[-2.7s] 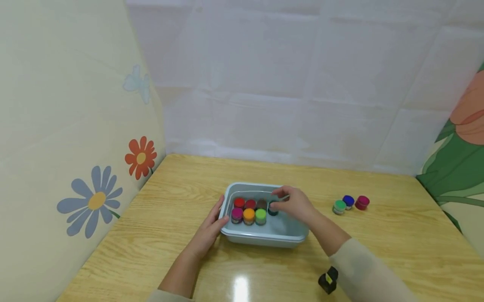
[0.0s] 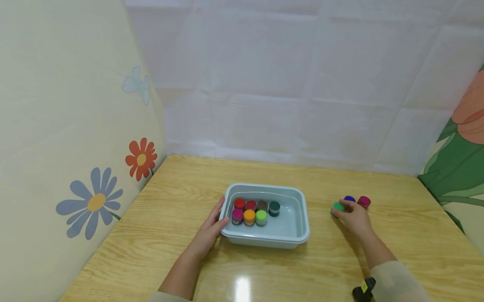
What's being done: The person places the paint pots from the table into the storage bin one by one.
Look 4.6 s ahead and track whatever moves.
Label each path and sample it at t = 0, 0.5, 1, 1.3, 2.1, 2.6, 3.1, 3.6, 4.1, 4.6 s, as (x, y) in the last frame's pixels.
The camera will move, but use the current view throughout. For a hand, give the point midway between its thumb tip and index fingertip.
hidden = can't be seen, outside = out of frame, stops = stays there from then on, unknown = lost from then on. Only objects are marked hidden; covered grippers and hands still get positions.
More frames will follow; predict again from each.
green-lidded paint pot: (338, 209) (335, 201) (321, 192) (307, 192) (279, 204) (274, 210) (273, 215) stops
right hand: (319, 204) (316, 197) (302, 188) (289, 187) (261, 202) (255, 208) (253, 213) (252, 216) (253, 216) (256, 211)

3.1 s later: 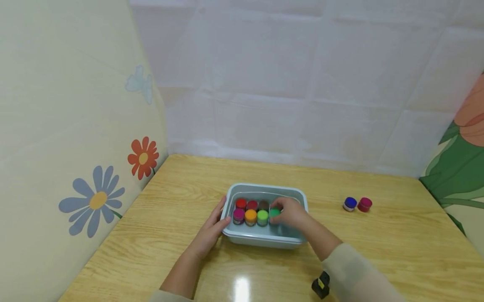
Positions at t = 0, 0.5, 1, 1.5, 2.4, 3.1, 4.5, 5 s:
right hand: (254, 213) (254, 216) (254, 216) (257, 211) (293, 189) (336, 186) (349, 200) (354, 197)

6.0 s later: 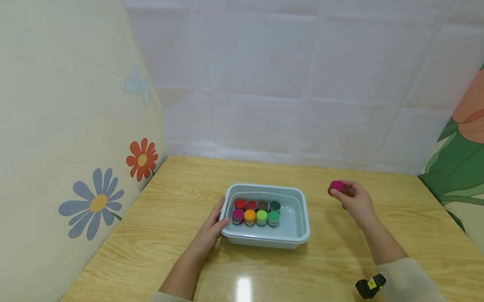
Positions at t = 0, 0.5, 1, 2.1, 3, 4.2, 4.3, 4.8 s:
magenta paint pot: (336, 188) (312, 190) (286, 197) (257, 219) (255, 226) stops
right hand: (318, 184) (294, 186) (268, 193) (239, 219) (237, 223) (281, 187) (288, 185) (315, 183)

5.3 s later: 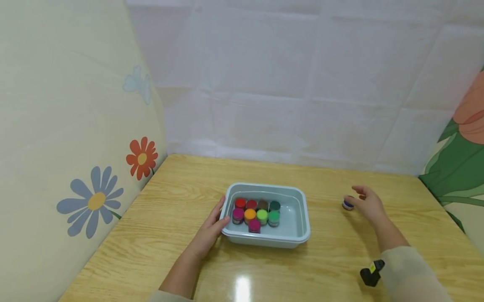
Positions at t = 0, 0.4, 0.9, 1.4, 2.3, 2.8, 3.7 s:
blue-lidded paint pot: (348, 203) (348, 203) (348, 201) (340, 194) (305, 190) (285, 200) (268, 221)
right hand: (331, 190) (331, 195) (329, 196) (319, 189) (286, 187) (265, 197) (248, 219)

